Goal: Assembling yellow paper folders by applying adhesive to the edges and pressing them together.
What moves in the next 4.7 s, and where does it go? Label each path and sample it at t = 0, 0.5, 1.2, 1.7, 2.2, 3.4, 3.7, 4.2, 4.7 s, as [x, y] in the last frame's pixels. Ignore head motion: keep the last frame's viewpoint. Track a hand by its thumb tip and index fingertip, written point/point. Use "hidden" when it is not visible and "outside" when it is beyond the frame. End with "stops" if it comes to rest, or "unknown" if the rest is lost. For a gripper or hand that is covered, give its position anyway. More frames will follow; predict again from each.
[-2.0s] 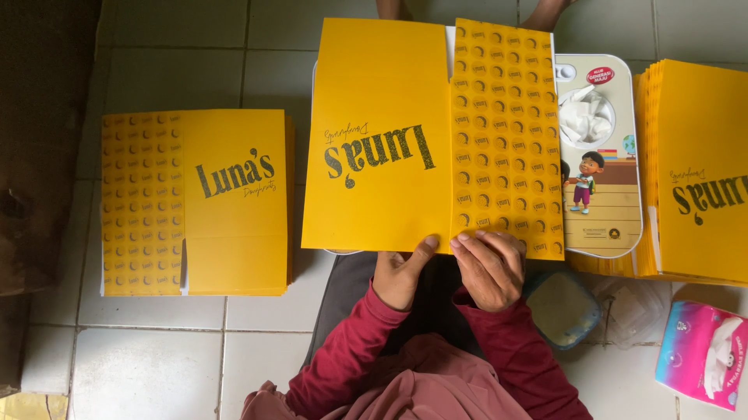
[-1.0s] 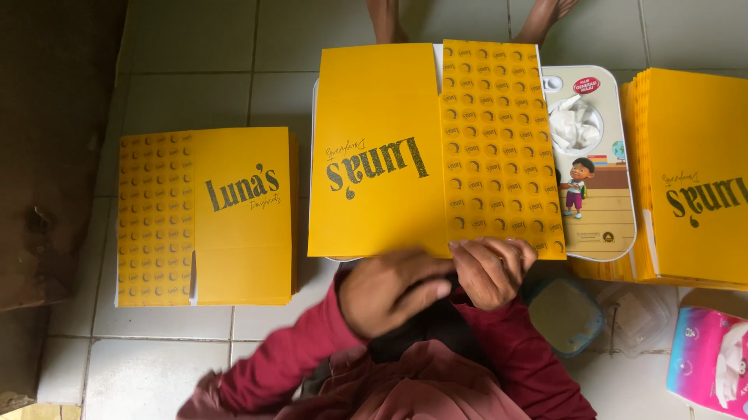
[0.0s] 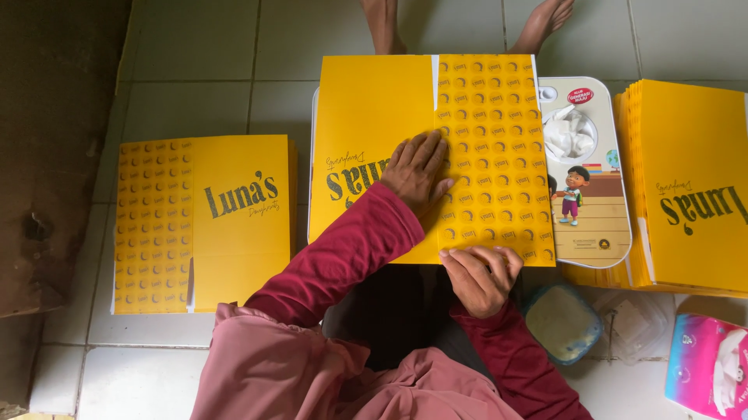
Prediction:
left hand: [451, 180]/[442, 141] [451, 183]/[446, 142] [449, 181]/[450, 142] [452, 186]/[449, 149] [455, 182]/[447, 143] [453, 179]/[445, 131] [448, 164]/[447, 128] stops
right hand: [446, 246]/[440, 256] [446, 259]/[438, 254] [445, 262]/[442, 255] [445, 265]/[441, 258] [485, 126]/[490, 102] [504, 59]/[511, 55] [510, 62]/[521, 47] [583, 127]/[586, 105] [610, 141]/[589, 126]

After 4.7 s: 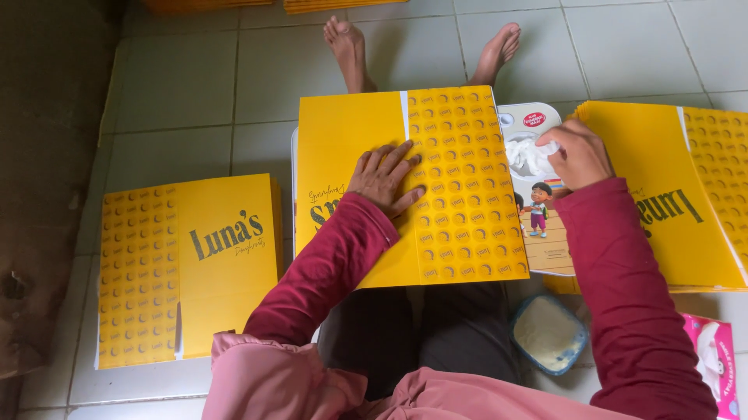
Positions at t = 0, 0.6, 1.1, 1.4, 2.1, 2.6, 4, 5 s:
crumpled white tissue: [528, 153] [516, 156] [557, 122] [474, 174] [413, 214] [415, 245] [415, 175] [416, 188]
left hand: [420, 190]/[417, 157] [419, 189]/[416, 159] [420, 189]/[417, 156] [419, 187]/[416, 157] [416, 179]/[417, 158] [406, 170]/[415, 158] [399, 171]/[410, 138] [400, 163]/[407, 132]
right hand: [563, 155]/[543, 142] [516, 158]/[514, 147] [562, 133]/[570, 121] [491, 179]/[482, 163] [423, 222]/[408, 216] [422, 254]/[411, 246] [409, 204]/[409, 195] [425, 209]/[417, 200]

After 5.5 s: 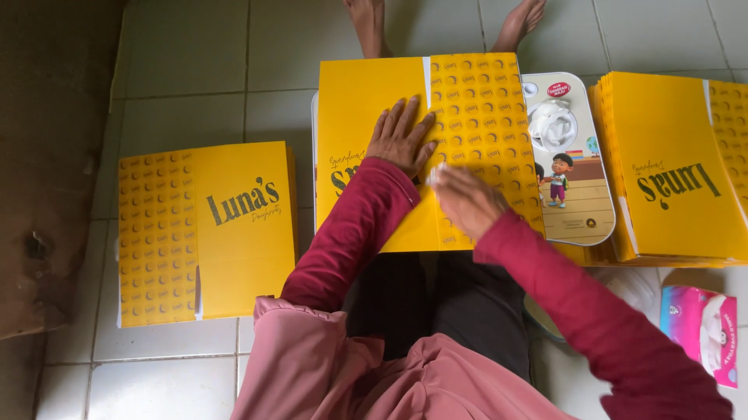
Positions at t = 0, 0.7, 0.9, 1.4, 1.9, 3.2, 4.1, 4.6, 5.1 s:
crumpled white tissue: [436, 175] [448, 223] [451, 190] [436, 203] [437, 179] [435, 223] [435, 231] [427, 101] [431, 202]
left hand: [434, 141]/[432, 114] [430, 138]/[433, 113] [430, 139]/[432, 113] [429, 140]/[431, 115] [425, 139]/[431, 115] [399, 128]/[405, 111] [397, 126]/[407, 106] [402, 130]/[410, 112] [419, 135]/[427, 117]
right hand: [440, 191]/[434, 183] [455, 235]/[447, 226] [453, 208]/[446, 198] [442, 221]/[434, 213] [439, 203]/[434, 194] [434, 239]/[428, 225] [434, 267]/[429, 240] [425, 133]/[420, 115] [447, 217]/[427, 208]

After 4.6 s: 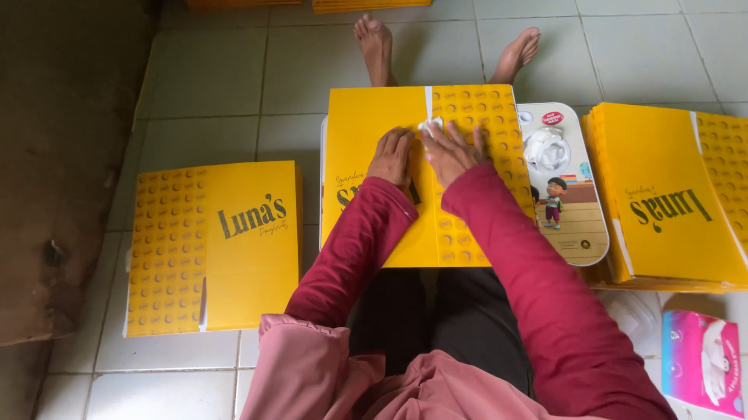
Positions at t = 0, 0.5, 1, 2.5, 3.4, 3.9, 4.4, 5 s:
yellow Luna's paper folder: [427, 174] [425, 174] [426, 177] [423, 171] [420, 181] [418, 181] [417, 184] [415, 191]
crumpled white tissue: [430, 126] [433, 220] [430, 171] [537, 136] [536, 154] [536, 152] [533, 160] [533, 160]
left hand: [406, 152]/[413, 135] [422, 157]/[429, 140] [399, 163]/[414, 133] [410, 150]/[413, 131] [326, 244]/[316, 220] [325, 245]/[317, 222] [325, 247]/[306, 225] [329, 248]/[306, 228]
right hand: [428, 155]/[423, 139] [448, 235]/[429, 226] [437, 199]/[426, 179] [525, 145]/[535, 151] [534, 161]/[537, 161] [536, 167]/[533, 159] [558, 173]/[592, 139] [525, 257]/[529, 246]

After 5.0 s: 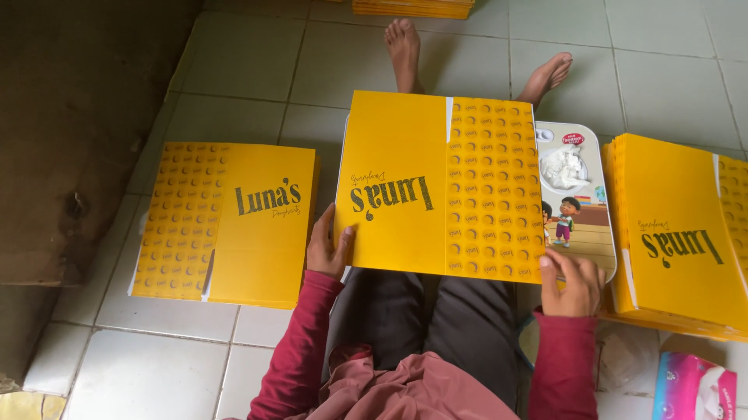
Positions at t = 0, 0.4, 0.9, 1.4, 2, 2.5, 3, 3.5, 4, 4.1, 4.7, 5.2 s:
yellow Luna's paper folder: [442, 184] [414, 205] [207, 207] [245, 222] [237, 233] stops
yellow Luna's paper folder: [699, 231] [699, 231] [699, 231] [699, 231] [699, 231] outside outside [679, 176] [470, 193] [468, 192] [483, 186] [482, 192]
left hand: [352, 229]/[331, 208] [317, 253]/[300, 232] [113, 274]/[99, 261] [163, 251]/[161, 244] [219, 188]/[215, 169] [640, 328]/[637, 298] [664, 334]/[666, 306] [495, 283]/[500, 243] [418, 304]/[429, 290] [445, 322]/[453, 297] [421, 272]/[437, 261] [430, 268]/[439, 251]
right hand: [544, 262]/[550, 252] [512, 300]/[517, 278] [293, 304]/[299, 280] [297, 289]/[308, 263] [381, 317]/[373, 297] [651, 303]/[691, 282] outside [726, 342]/outside [548, 294]/[565, 276] [550, 292]/[571, 272] [543, 296]/[550, 275] [637, 379]/[648, 373]

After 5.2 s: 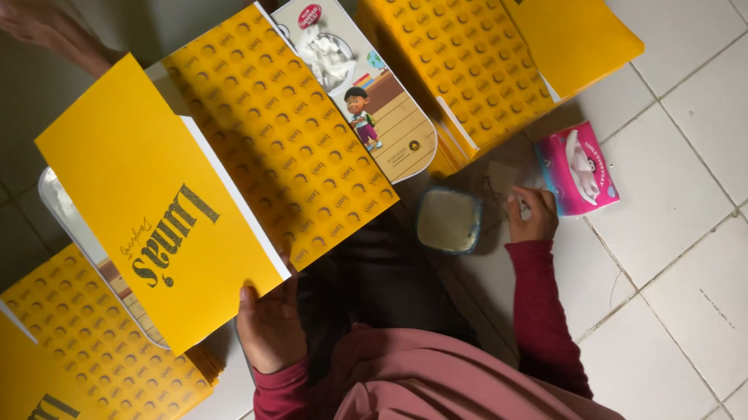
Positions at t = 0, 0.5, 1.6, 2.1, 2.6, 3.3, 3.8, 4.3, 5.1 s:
yellow Luna's paper folder: [222, 181] [232, 180] [229, 178] [219, 180] [217, 179] [184, 210] [163, 228] [165, 223] [164, 222]
thin glue applicator stick: [520, 203] [522, 206] [466, 211] [469, 200] [461, 210] [461, 228] [394, 246] [301, 254] [312, 277]
left hand: [246, 294]/[252, 259] [251, 293]/[251, 258] [255, 294]/[257, 262] [252, 298]/[258, 269] [253, 299]/[265, 275] [275, 292]/[274, 271] [277, 298]/[278, 287] [290, 298]/[277, 282] [289, 302]/[279, 283]
right hand: [507, 203]/[511, 193] [515, 202]/[516, 195] [466, 214]/[466, 206] [471, 204]/[475, 197] [465, 212]/[468, 206] [469, 227]/[468, 218] [402, 244]/[409, 231] [303, 256]/[303, 249] [313, 277]/[310, 273]

